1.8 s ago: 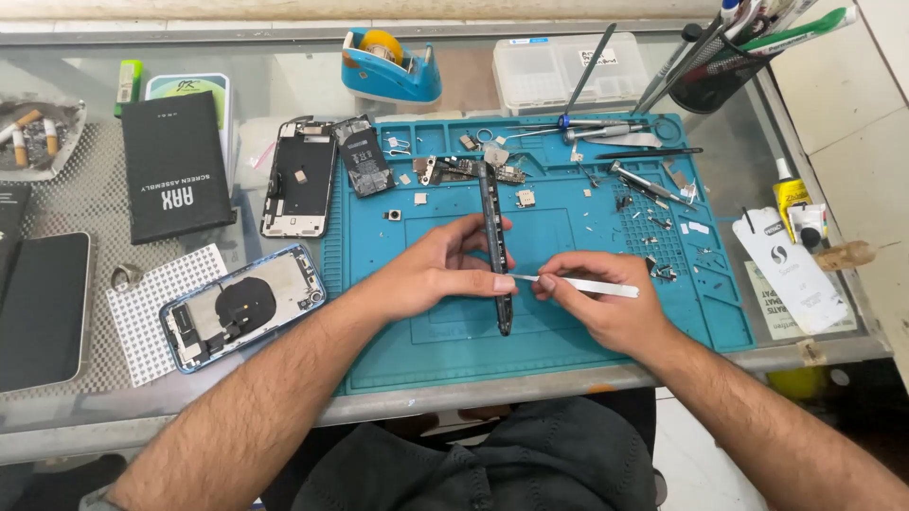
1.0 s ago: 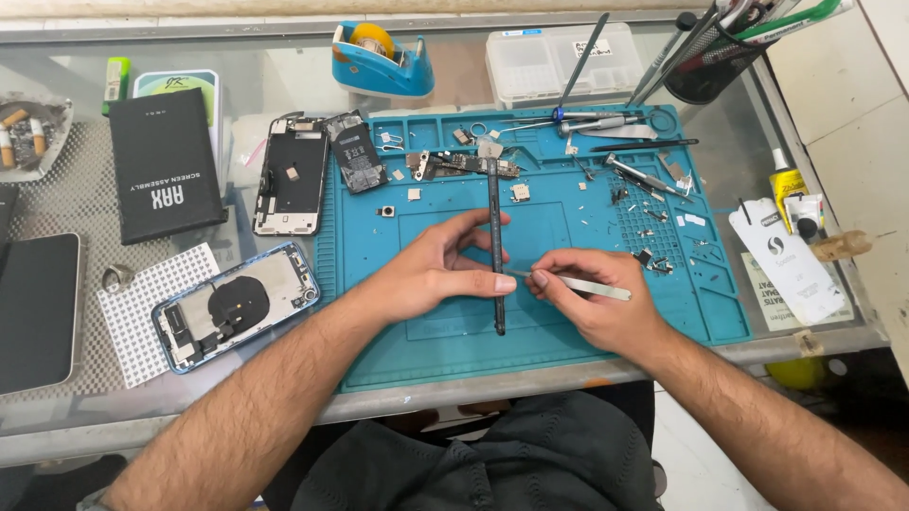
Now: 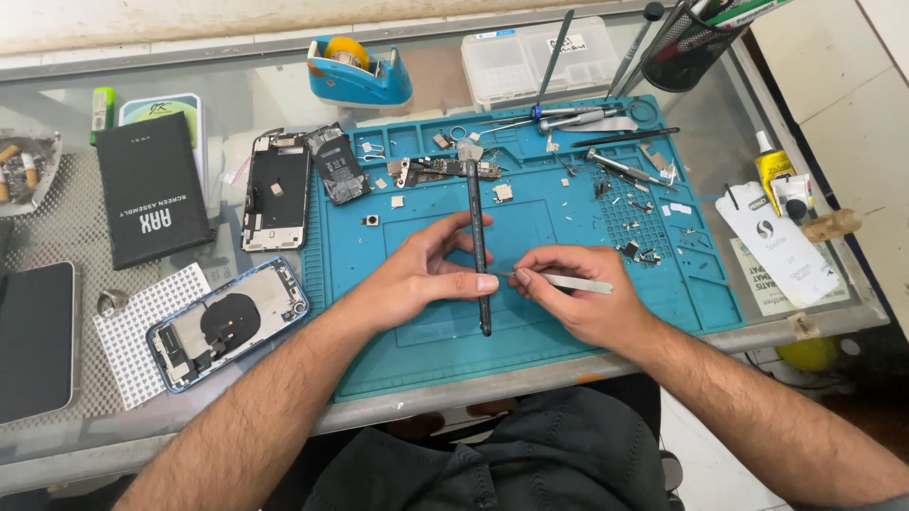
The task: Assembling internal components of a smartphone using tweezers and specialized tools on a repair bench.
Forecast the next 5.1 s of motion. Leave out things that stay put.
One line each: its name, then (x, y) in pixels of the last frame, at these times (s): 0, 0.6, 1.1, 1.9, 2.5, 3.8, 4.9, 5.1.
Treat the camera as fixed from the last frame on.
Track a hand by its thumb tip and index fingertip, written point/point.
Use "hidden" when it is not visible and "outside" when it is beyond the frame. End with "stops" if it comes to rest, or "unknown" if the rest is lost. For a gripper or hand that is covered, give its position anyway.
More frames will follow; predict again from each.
black phone housing: (479, 247) (476, 247) (462, 229) (453, 224) (470, 241) (481, 250) stops
metal tweezers: (558, 281) (559, 282) (585, 244) (556, 263) (586, 280) (557, 301) stops
left hand: (486, 284)/(486, 220) (489, 287)/(494, 224) (470, 265)/(487, 212) (464, 268)/(476, 203) (480, 287)/(488, 219) (488, 293)/(493, 214) stops
right hand: (519, 274)/(517, 270) (522, 274)/(521, 269) (576, 225)/(543, 233) (535, 254)/(543, 261) (631, 254)/(544, 255) (516, 294)/(515, 289) stops

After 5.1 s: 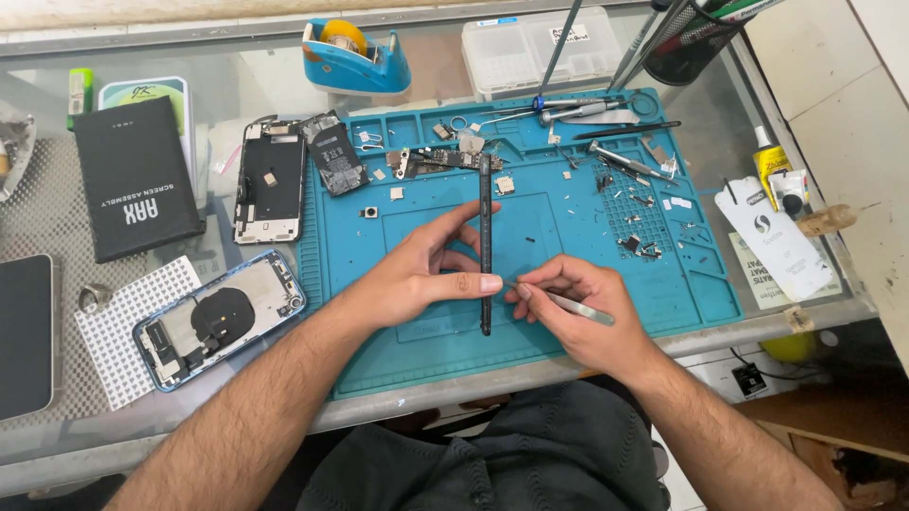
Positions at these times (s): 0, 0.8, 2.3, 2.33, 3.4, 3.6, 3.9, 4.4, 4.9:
black phone housing: (486, 244) (486, 246) (488, 248) (488, 248) (455, 233) stops
metal tweezers: (560, 301) (560, 298) (559, 304) (559, 303) (549, 278) stops
left hand: (495, 286)/(488, 204) (494, 292)/(486, 206) (498, 293)/(484, 205) (497, 293)/(484, 205) (465, 249)/(508, 261) (475, 252)/(509, 276) (469, 246)/(504, 278) (461, 239)/(504, 266) (441, 217)/(507, 262)
right hand: (521, 291)/(518, 285) (521, 286)/(516, 281) (519, 288)/(517, 283) (520, 289)/(517, 283) (482, 284)/(532, 294) (481, 286)/(532, 295) (486, 285)/(532, 296) (483, 296)/(531, 290) (490, 294)/(536, 292)

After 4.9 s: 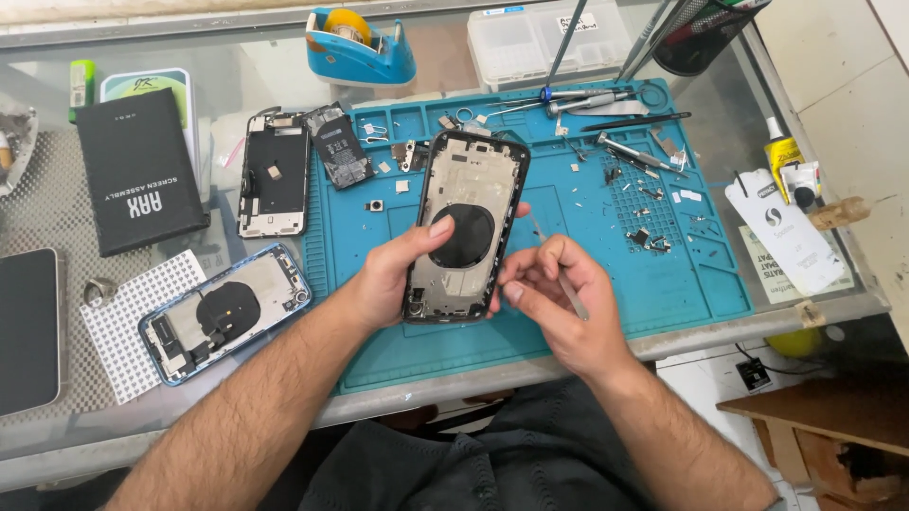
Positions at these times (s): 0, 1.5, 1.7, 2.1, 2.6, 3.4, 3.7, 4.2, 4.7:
black phone housing: (464, 227) (483, 245) stops
metal tweezers: (560, 271) (557, 300) (554, 298) (554, 300) (554, 299) (558, 303) (548, 305) (548, 305) (559, 291)
left hand: (451, 209)/(517, 255) (496, 252)/(492, 210) stops
right hand: (499, 288)/(546, 286) (523, 286)/(513, 284) (521, 284)/(510, 283) (519, 285)/(511, 284) (522, 284)/(513, 284) (522, 286)/(513, 283) (514, 286)/(507, 283) (513, 285)/(503, 279) (524, 277)/(515, 273)

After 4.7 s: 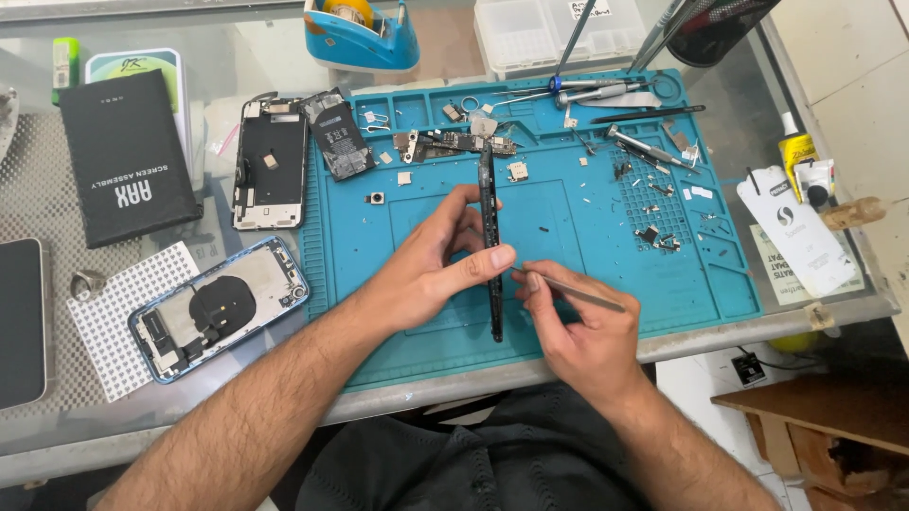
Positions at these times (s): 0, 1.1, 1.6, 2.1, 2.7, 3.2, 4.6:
black phone housing: (490, 241) (467, 205) (472, 210) (472, 209) (463, 201) (459, 200) (467, 208)
metal tweezers: (568, 290) (570, 251) (552, 262) (548, 259) (569, 254) (560, 290) (551, 250)
left hand: (504, 253)/(496, 208) (433, 163)/(510, 187) (439, 183)/(503, 199) (435, 186)/(498, 196) (423, 172)/(495, 181) (421, 165)/(493, 168) (434, 185)/(496, 196)
right hand: (531, 274)/(522, 269) (532, 272)/(523, 261) (510, 266)/(506, 264) (519, 271)/(513, 271) (550, 271)/(526, 274) (519, 344)/(531, 322) (513, 262)/(513, 264)

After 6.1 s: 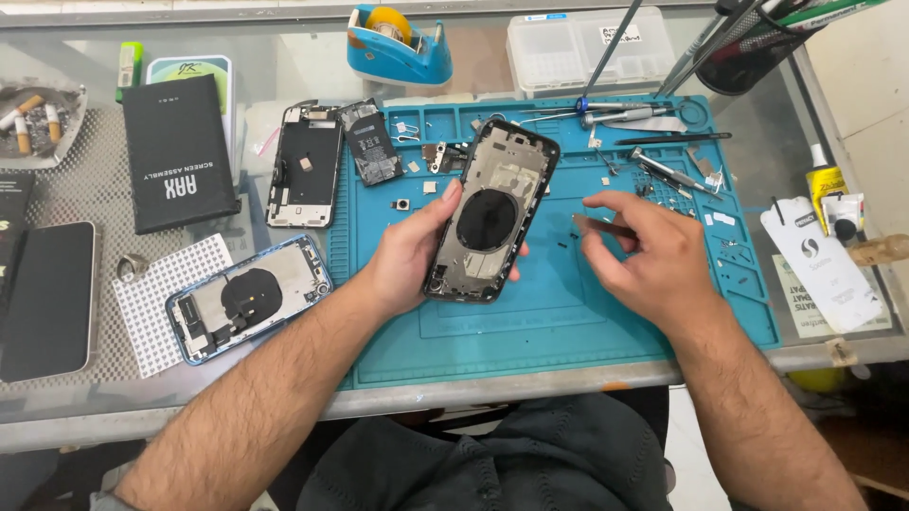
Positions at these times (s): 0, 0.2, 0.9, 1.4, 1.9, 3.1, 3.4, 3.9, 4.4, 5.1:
black phone housing: (491, 212) (497, 217) (489, 291) (511, 240) (415, 162) (188, 171) stops
blue phone housing: (249, 299) (249, 299) (249, 299) (249, 299) (249, 299) (243, 298) (254, 300) (479, 258) (520, 192) (506, 181)
metal tweezers: (611, 229) (626, 234) (588, 275) (585, 227) (616, 220) (611, 217) (620, 213) (610, 233) (663, 181) (617, 211)
left hand: (456, 184)/(525, 222) (469, 188)/(528, 232) (499, 220)/(525, 272) (501, 269)/(502, 195) (424, 234)/(367, 141) (271, 339)/(229, 263) (271, 346)/(236, 265) (449, 303)/(463, 214) (459, 244)/(394, 245) (468, 222)/(488, 197)
right hand: (590, 227)/(584, 207) (597, 222)/(593, 206) (551, 300)/(551, 212) (560, 277)/(562, 188) (561, 258)/(590, 170) (564, 227)/(587, 180) (570, 216)/(590, 188) (583, 239)/(544, 225) (619, 191)/(635, 225) (598, 220)/(595, 215)

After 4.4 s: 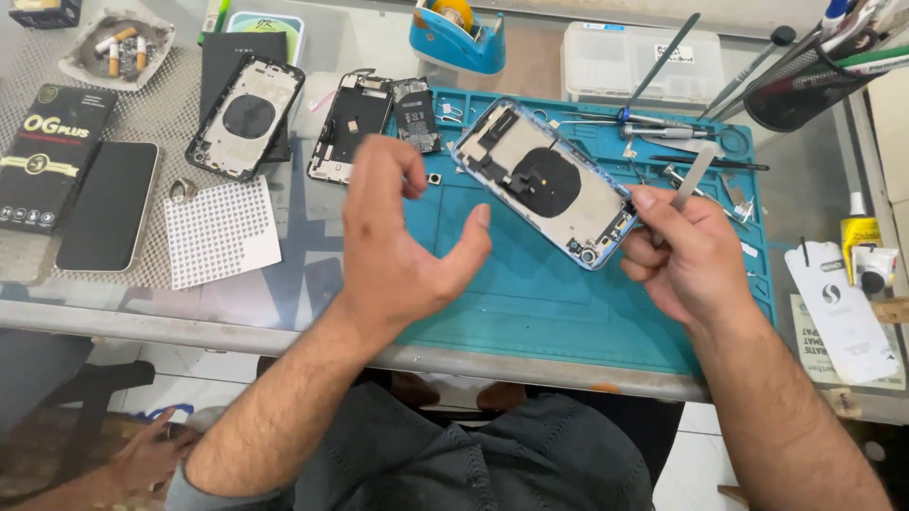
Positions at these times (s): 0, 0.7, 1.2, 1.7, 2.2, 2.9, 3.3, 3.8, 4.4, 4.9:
blue phone housing: (545, 182) (533, 167) (503, 215) (512, 179) (485, 168) (481, 177) (486, 180) (485, 179) (487, 186) (496, 199)
metal tweezers: (685, 192) (636, 217) (609, 232) (608, 231) (648, 222) (597, 202) (589, 201) (585, 201) stops
small black phone button: (591, 237) (591, 237) (592, 238) (590, 238) (587, 234) (526, 219) (521, 229) (522, 225) hidden hidden
left hand: (477, 207)/(418, 195) (490, 200)/(513, 180) (466, 220)/(485, 228) (472, 208)/(500, 180) (485, 208)/(490, 147) (506, 220)/(496, 161) (508, 220)/(500, 161) (507, 218)/(495, 159) (509, 225)/(499, 168) (506, 235)/(508, 180)
right hand: (641, 196)/(651, 231) (616, 223)/(614, 217) (599, 241)/(596, 233) (596, 239)/(592, 232) (593, 236)/(592, 227) (536, 224)/(531, 211) (532, 234)/(532, 222) (530, 232)/(528, 220) (528, 237)/(535, 224) (530, 245)/(529, 234)

